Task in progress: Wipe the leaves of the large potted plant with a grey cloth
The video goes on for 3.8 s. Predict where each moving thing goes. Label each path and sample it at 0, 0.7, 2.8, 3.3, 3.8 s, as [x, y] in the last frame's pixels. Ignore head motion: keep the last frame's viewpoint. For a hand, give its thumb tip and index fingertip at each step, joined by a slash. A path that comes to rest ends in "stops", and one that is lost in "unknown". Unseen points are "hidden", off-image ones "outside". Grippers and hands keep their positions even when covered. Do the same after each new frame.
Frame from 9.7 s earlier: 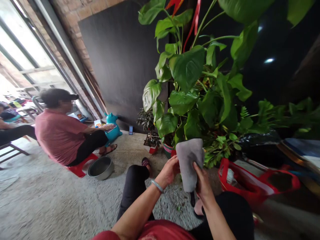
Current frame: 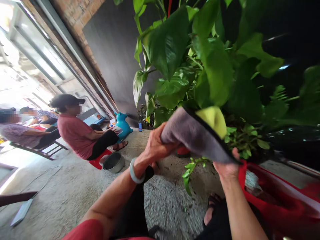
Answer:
grey and yellow cloth: [196, 133] [183, 121] [233, 147] [251, 150] [224, 150]
left hand: [179, 142]/[176, 128] [172, 141]/[168, 132] [214, 157]/[212, 145] [227, 159]/[222, 144] [204, 159]/[202, 145]
right hand: [233, 147]/[226, 143] [207, 141]/[203, 141] unknown

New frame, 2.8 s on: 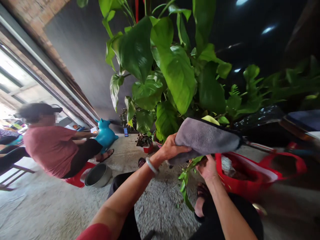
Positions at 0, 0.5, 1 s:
grey and yellow cloth: [205, 138] [218, 139] [199, 142]
left hand: [192, 150]/[190, 139] [202, 150]/[197, 137] [183, 154]/[182, 141]

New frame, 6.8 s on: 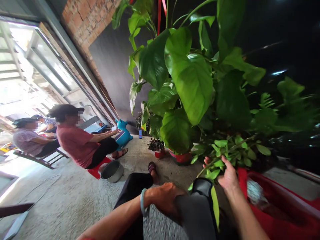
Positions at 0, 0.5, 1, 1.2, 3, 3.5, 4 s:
grey and yellow cloth: [199, 212] [173, 170] [168, 200] [173, 214] [193, 209] [181, 205] [168, 184]
left hand: [183, 219]/[183, 203] [171, 172]/[176, 172] unknown
right hand: [220, 157]/[217, 156] [219, 184]/[220, 183] [190, 214]/[182, 195] [191, 235]/[197, 202] [188, 202]/[222, 198] [180, 211]/[212, 204] [164, 194]/[179, 190]

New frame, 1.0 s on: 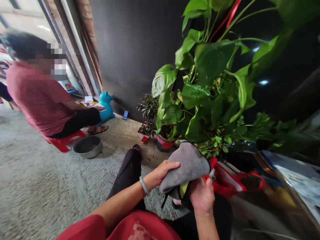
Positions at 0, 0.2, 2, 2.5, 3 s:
grey and yellow cloth: [184, 169] [191, 177] [215, 171] [203, 170] [187, 159]
right hand: [208, 175]/[194, 167] [209, 185]/[203, 170] [216, 166]/[234, 165] [213, 171]/[225, 168] [188, 164]/[196, 162]

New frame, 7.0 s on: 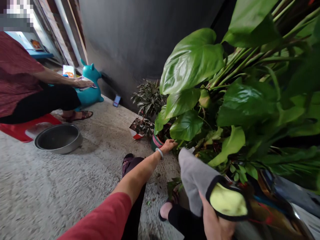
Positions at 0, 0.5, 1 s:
grey and yellow cloth: hidden [199, 178] [176, 194]

